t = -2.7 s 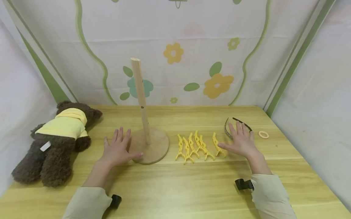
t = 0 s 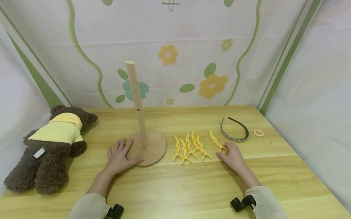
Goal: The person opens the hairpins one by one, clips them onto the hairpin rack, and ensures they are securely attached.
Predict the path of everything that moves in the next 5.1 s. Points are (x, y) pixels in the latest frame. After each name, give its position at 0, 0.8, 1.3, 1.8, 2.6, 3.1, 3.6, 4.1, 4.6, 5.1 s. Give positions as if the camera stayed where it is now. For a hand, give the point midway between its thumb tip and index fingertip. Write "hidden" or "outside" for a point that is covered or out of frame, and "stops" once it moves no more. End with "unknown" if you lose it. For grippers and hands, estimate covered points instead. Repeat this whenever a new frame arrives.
yellow alligator hair clip: (217, 143) (216, 142) (199, 131) (179, 130) (150, 138) (146, 140) stops
right hand: (221, 150) (224, 148) (209, 134) (189, 131) (163, 138) (158, 139) (156, 139) (161, 134) (195, 142) (203, 158)

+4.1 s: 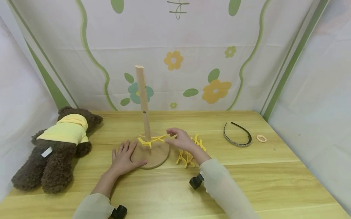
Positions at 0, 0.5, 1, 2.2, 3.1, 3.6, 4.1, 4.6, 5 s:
yellow alligator hair clip: (203, 147) (203, 147) (203, 147) (208, 148) (208, 142) (198, 138) (186, 134) (169, 134) (156, 135)
right hand: (165, 136) (199, 146) (207, 161) (217, 156) (217, 147) (208, 140) (197, 136) (181, 134) (167, 134)

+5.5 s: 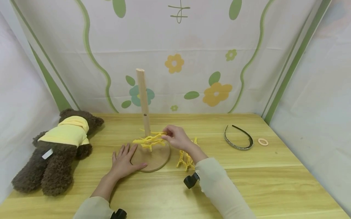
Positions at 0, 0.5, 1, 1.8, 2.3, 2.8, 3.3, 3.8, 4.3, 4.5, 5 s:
yellow alligator hair clip: (196, 142) (196, 142) (196, 142) (196, 142) (196, 142) (196, 142) (202, 152) (204, 153) stops
right hand: (161, 137) (160, 137) (160, 136) (189, 140) (204, 148) (202, 159) (205, 158) (206, 157) (208, 157) stops

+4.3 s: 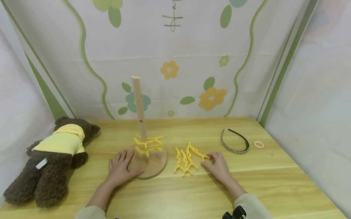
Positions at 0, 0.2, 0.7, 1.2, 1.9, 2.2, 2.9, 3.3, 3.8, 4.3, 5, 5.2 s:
yellow alligator hair clip: (198, 153) (199, 153) (199, 153) (203, 153) (199, 146) (193, 140) (163, 134) (150, 135) (145, 134) stops
right hand: (205, 161) (206, 160) (207, 160) (212, 157) (210, 148) (204, 142) (176, 133) (163, 133) (157, 133) (156, 133) (175, 132) (184, 137)

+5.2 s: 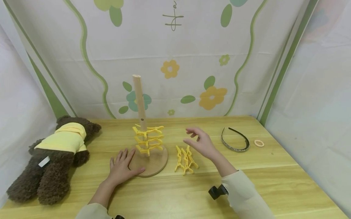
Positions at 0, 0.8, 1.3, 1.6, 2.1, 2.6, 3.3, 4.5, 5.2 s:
yellow alligator hair clip: (190, 156) (190, 156) (190, 156) (190, 154) (193, 152) (195, 152) (196, 150) (190, 129) (163, 119)
right hand: (184, 136) (196, 156) (195, 164) (198, 162) (201, 159) (201, 159) (205, 155) (203, 131) (178, 118)

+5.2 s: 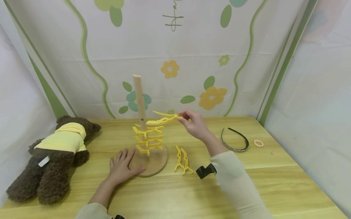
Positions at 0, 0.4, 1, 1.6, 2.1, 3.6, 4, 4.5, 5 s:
yellow alligator hair clip: (163, 119) (151, 120) (142, 119) (146, 118) stops
right hand: (177, 118) (165, 118) (156, 118) (156, 119) (156, 119) (155, 118) (156, 116) (166, 119) (184, 135)

